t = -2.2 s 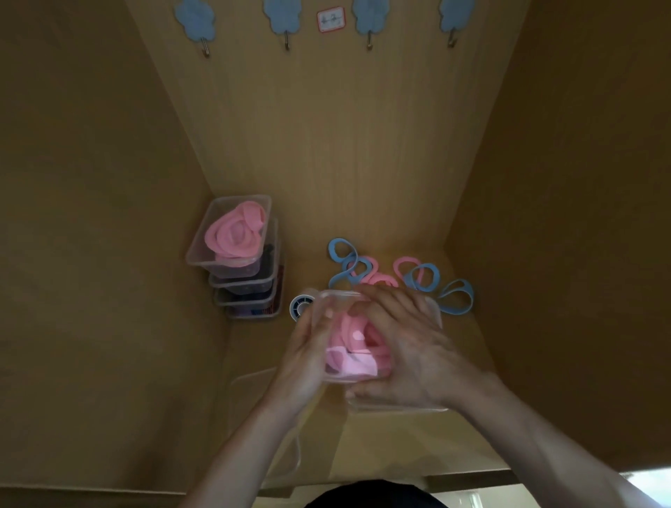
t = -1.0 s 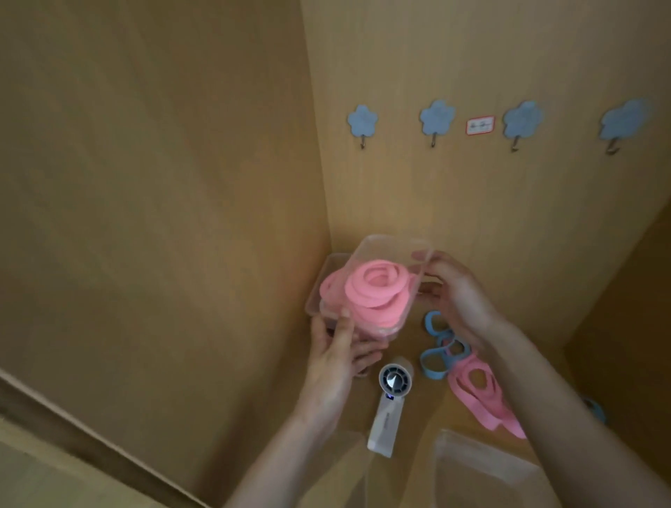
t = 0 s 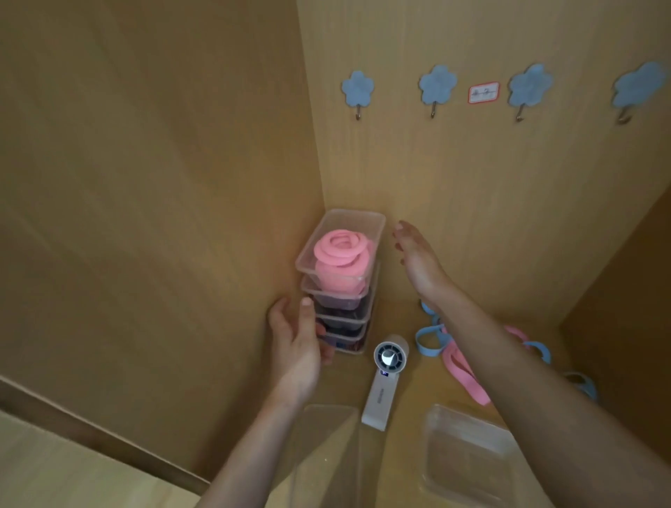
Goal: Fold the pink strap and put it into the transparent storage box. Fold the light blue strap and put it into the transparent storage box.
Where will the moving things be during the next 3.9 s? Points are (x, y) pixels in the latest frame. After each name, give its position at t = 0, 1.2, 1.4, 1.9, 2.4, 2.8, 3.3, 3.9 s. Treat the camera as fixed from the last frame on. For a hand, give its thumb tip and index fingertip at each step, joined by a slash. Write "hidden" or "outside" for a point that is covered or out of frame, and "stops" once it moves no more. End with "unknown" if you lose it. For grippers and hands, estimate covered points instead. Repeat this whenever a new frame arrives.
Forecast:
pink strap with loop handles: (464, 372) (464, 372) (482, 368) (572, 354) (626, 313) (593, 326) (503, 343) (466, 356)
pink strap with loop handles: (512, 334) (512, 334) (512, 334) (512, 334) (512, 334) (512, 334) (512, 334) (525, 350)
left hand: (303, 299)/(293, 293) (419, 419)/(429, 421) (416, 431)/(432, 431) (423, 377)/(436, 379) (490, 329)/(495, 279) (517, 335)/(551, 354) (483, 353)/(488, 349) (445, 345)/(441, 356)
right hand: (395, 223)/(395, 221) (512, 392)/(506, 391) (476, 397)/(479, 389) (529, 304)/(524, 306) (569, 260)/(545, 252) (547, 263)/(540, 257) (510, 303)/(508, 310) (510, 365)/(503, 360)

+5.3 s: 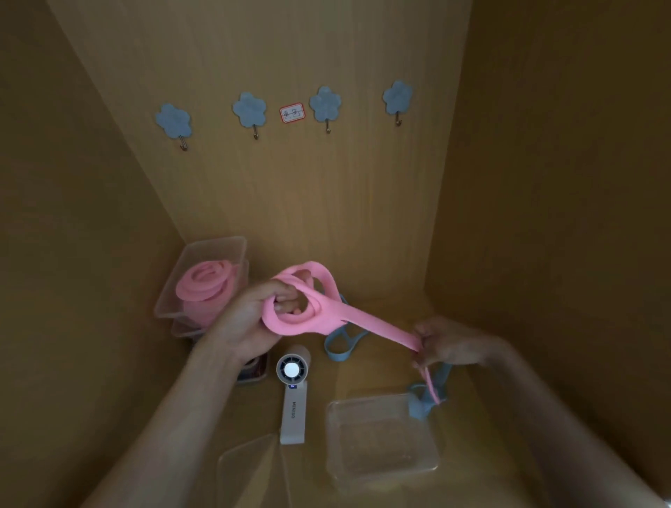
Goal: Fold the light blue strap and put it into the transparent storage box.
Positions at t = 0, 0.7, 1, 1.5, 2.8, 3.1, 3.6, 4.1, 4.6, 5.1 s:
pink strap with loop handles: (304, 293) (319, 322) (318, 323) (330, 315) (334, 330) (342, 332) (345, 337) (320, 347) (341, 350) (347, 327)
pink strap with loop handles: (372, 325) (374, 313) (372, 314) (375, 311) (345, 323) (357, 324) (372, 345) (367, 353) (354, 363) (397, 363)
light blue strap: (430, 392) (415, 409) stops
left hand: (297, 295)/(311, 283) (321, 320)/(330, 305) (317, 321)/(326, 304) (330, 326)/(332, 307) (327, 337)/(341, 309) (323, 339)/(341, 318) (332, 340)/(346, 318) (343, 352)/(344, 341) (336, 340)/(352, 328) (333, 341)/(346, 315)
right hand: (413, 367)/(416, 354) (393, 292)/(375, 295) (400, 308)/(390, 306) (396, 294)/(385, 283) (377, 311)/(364, 302) (381, 310)/(359, 304) (395, 321)/(384, 315) (333, 364)/(335, 336) (379, 335)/(369, 326) (380, 363)/(385, 354)

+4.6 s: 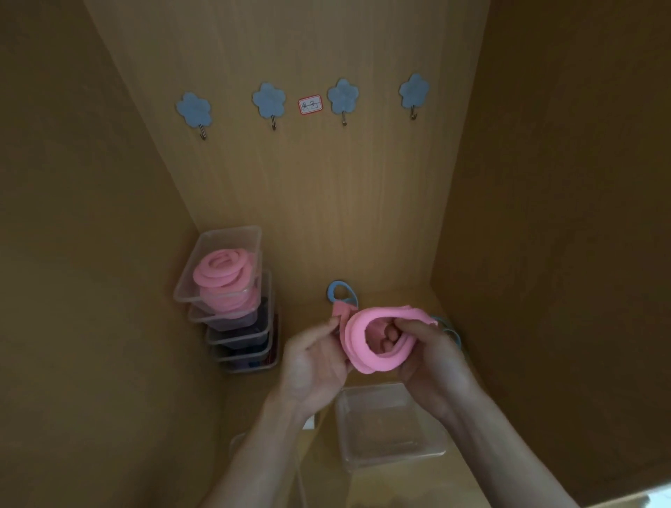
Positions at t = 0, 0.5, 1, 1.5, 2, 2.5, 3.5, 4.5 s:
pink strap with loop handles: (356, 335) (361, 314) (371, 302) (358, 318) (370, 300) (355, 345) (365, 342) (367, 366)
pink strap with loop handles: (388, 335) (417, 344) (366, 352) (452, 312) (463, 307) (372, 363) (376, 348) (374, 369)
left hand: (352, 325)/(366, 315) (349, 327)/(360, 303) (359, 324)/(373, 307) (293, 315)/(309, 316) (316, 332)/(335, 329) (363, 330)/(375, 335) (376, 362)/(380, 344) (341, 361)/(355, 348)
right hand: (394, 322)/(384, 313) (394, 348)/(400, 340) (372, 378)/(362, 349) (445, 315)/(436, 297) (458, 311)/(458, 294) (376, 376)/(356, 347) (374, 350)/(370, 328) (399, 382)/(405, 375)

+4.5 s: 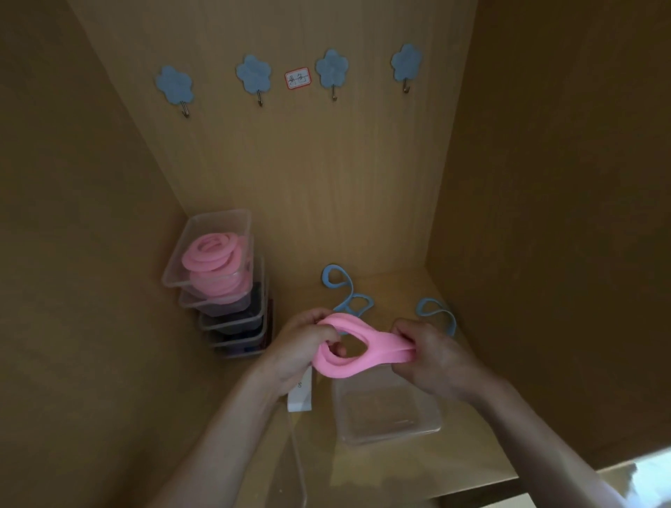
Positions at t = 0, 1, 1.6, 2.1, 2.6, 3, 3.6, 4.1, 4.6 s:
pink strap with loop handles: (362, 347) (386, 344) (377, 360) (375, 360) (382, 391) (372, 409) (376, 411) (374, 414) (365, 414)
pink strap with loop handles: (369, 349) (386, 344) (377, 360) (375, 360) (382, 391) (372, 409) (376, 411) (374, 414) (365, 414)
left hand: (336, 343)/(349, 329) (403, 369)/(394, 343) (380, 348)/(399, 343) (376, 357)/(384, 332) (375, 445)/(356, 359) (376, 457)/(366, 383) (384, 461)/(375, 395) (378, 460)/(367, 392) (372, 453)/(366, 397)
right hand: (394, 361)/(401, 354) (387, 357)/(393, 345) (392, 338)/(367, 332) (378, 355)/(366, 354) (386, 383)/(379, 371) (373, 407)/(376, 401) (374, 402)/(407, 363) (381, 396)/(395, 390) (370, 423)/(370, 416)

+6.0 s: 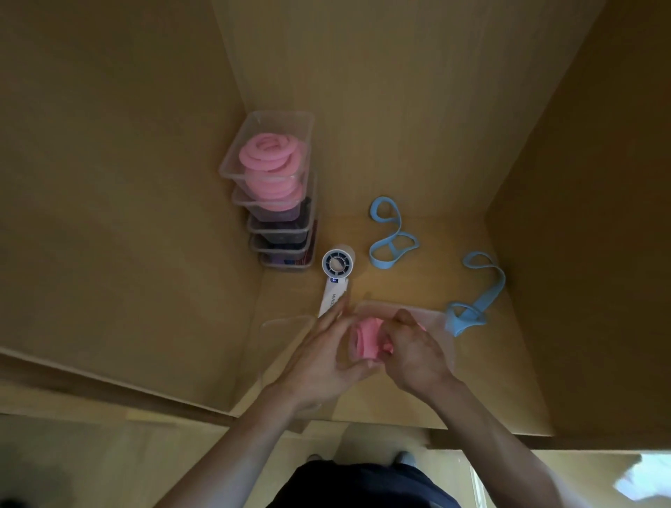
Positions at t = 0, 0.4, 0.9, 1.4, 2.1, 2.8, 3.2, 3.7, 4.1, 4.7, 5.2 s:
pink strap with loop handles: (372, 338) (380, 328) (378, 324) (373, 328) (385, 336) (394, 341) (390, 338) (395, 353) stops
pink strap with loop handles: (372, 338) (380, 328) (378, 324) (373, 328) (385, 336) (394, 341) (390, 338) (395, 353) stops
transparent box lid: (288, 358) (292, 367) (283, 369) (289, 367) (377, 326) (407, 313) (398, 331) (400, 332) (396, 338) (400, 344) (404, 347)
left hand: (376, 364)/(370, 319) (311, 428)/(302, 411) (295, 408)/(292, 414) (290, 407)/(287, 412) (316, 352)/(323, 361) (384, 340)/(386, 320) (383, 355)/(384, 322) (360, 334)/(361, 351) (368, 346)/(359, 302) (369, 346)/(365, 302) (382, 352)/(371, 308)
right hand: (381, 349)/(380, 347) (371, 344)/(385, 357) (368, 347)/(380, 361) (383, 341)/(396, 355) (422, 281)/(399, 292) (443, 321)/(440, 311) (436, 338)/(434, 324) (438, 339)/(442, 328) (438, 339)/(447, 320) (443, 345)/(445, 313) (449, 338)/(445, 316)

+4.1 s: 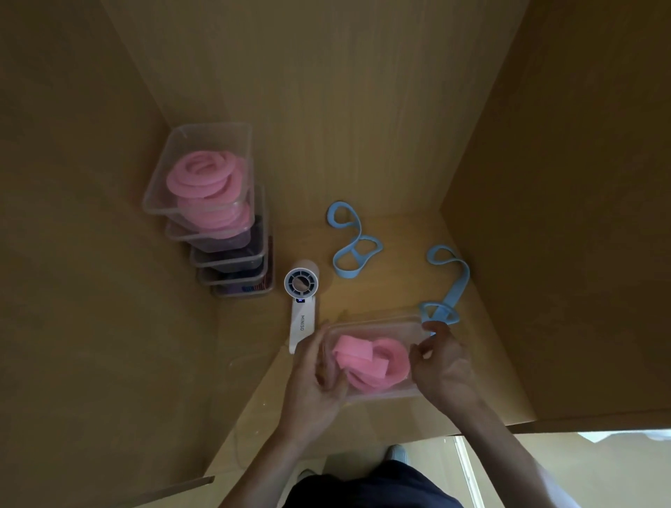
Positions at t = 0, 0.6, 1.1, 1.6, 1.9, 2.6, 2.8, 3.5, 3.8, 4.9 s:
transparent box lid: (375, 354) (380, 359) (385, 362) stops
left hand: (348, 369)/(331, 324) (349, 369)/(338, 322) (364, 374)/(345, 327) (361, 373)/(344, 331) (362, 369)/(343, 330) (373, 373)/(344, 334) (394, 378)/(357, 330) (411, 391)/(373, 328) (389, 391)/(351, 317) (378, 410)/(343, 323)
right hand: (417, 347)/(423, 324) (423, 352)/(420, 318) (428, 344)/(420, 320) (429, 344)/(417, 324) (429, 335)/(418, 320) (427, 350)/(415, 324) (423, 352)/(414, 327) (392, 356)/(382, 319) (396, 358)/(385, 320) (353, 412)/(342, 346)

